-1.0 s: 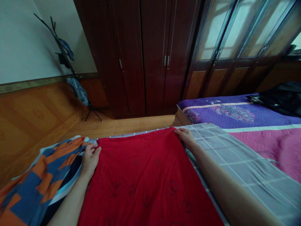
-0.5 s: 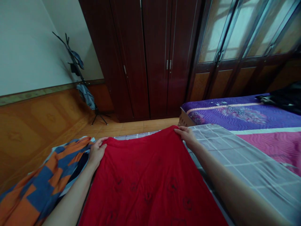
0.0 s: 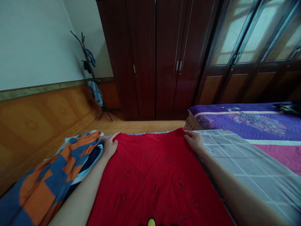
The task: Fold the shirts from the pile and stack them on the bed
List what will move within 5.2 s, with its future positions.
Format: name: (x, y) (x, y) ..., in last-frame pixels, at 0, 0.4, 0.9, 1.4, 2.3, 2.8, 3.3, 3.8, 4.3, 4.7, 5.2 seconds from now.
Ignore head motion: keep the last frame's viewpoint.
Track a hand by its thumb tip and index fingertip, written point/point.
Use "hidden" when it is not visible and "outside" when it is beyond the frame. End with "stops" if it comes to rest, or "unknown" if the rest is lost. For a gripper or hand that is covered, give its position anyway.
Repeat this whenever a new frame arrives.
red T-shirt with cartoon eyes: (153, 190) (154, 189) (152, 189) (154, 187) (153, 186) (153, 185) (151, 183) (151, 181) stops
left hand: (116, 140)/(120, 132) (115, 140)/(118, 133) (148, 150)/(148, 137) (135, 147)/(134, 137) (146, 149)/(143, 141) (149, 148)/(149, 139) (125, 146)/(122, 138) (122, 164)/(117, 153) (139, 181)/(135, 162) (130, 185)/(129, 171) (134, 183)/(133, 168)
right hand: (185, 135)/(181, 132) (188, 135)/(185, 132) (155, 156)/(152, 142) (167, 147)/(168, 136) (153, 150)/(155, 141) (148, 148)/(148, 141) (168, 142)/(174, 134) (168, 142)/(173, 135) (121, 172)/(126, 157) (160, 148)/(165, 139) (143, 149)/(144, 141)

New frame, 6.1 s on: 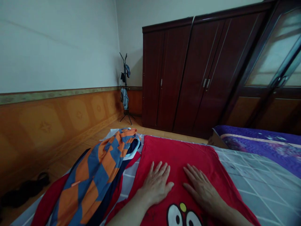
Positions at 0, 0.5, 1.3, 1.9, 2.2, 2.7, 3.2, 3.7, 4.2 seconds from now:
red T-shirt with cartoon eyes: (181, 180) (182, 188) (185, 195) (188, 205) (190, 204) (197, 208) (188, 201) (186, 196) (182, 191)
left hand: (174, 183)/(169, 165) (174, 212)/(169, 183) outside outside outside outside unknown
right hand: (187, 181)/(186, 167) outside/(191, 198) outside outside unknown

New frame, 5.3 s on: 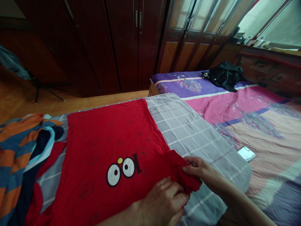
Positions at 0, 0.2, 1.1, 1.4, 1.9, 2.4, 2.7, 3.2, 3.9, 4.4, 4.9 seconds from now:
left hand: (185, 216)/(187, 203) (168, 216)/(167, 213) (164, 192)/(165, 194) (166, 198)/(172, 191) (166, 202)/(166, 205) (166, 199)/(163, 202) (161, 200)/(163, 204) (165, 205)/(162, 204) (160, 220)/(158, 210) outside outside
right hand: (181, 172)/(175, 169) (180, 178)/(168, 167) (166, 149)/(166, 153) (167, 156)/(163, 154) (158, 148)/(161, 148) (155, 157)/(153, 141) (151, 157)/(149, 139) (144, 168)/(141, 147) (130, 159)/(127, 144) (100, 225)/(82, 212) (102, 221)/(85, 213)

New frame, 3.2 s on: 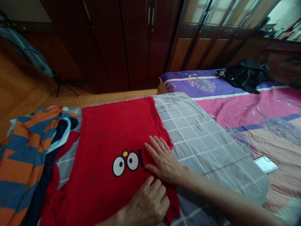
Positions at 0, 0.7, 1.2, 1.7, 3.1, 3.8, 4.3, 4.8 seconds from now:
left hand: (166, 202)/(163, 201) (160, 215)/(159, 206) outside/(55, 220) outside (39, 184)/(45, 185) (37, 199)/(39, 204) (48, 203)/(48, 202) (54, 190)/(50, 196)
right hand: (148, 164)/(146, 144) (134, 154)/(133, 139) (104, 209)/(90, 195) (106, 206)/(92, 195) (107, 204)/(94, 192) (107, 204)/(92, 194) (108, 202)/(93, 195) (107, 206)/(93, 195)

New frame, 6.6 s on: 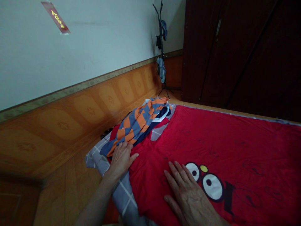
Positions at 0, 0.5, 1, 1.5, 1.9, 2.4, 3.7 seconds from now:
left hand: (137, 154)/(133, 150) (145, 152)/(143, 154) (145, 184)/(148, 176) (137, 185)/(146, 185) (142, 185)/(146, 186) (168, 147)/(164, 148) (167, 176)/(171, 151)
right hand: (168, 193)/(164, 172) (169, 194)/(164, 172) (175, 186)/(165, 172) (180, 183)/(168, 174) (172, 196)/(168, 190) (171, 193)/(169, 187) (173, 197)/(168, 196)

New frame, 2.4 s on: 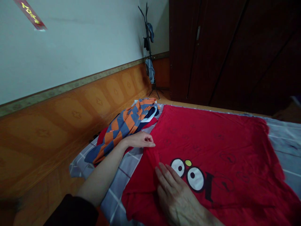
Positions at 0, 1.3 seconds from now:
left hand: (155, 146)/(152, 147) (155, 174)/(158, 150)
right hand: (158, 190)/(157, 185) (159, 194)/(155, 194)

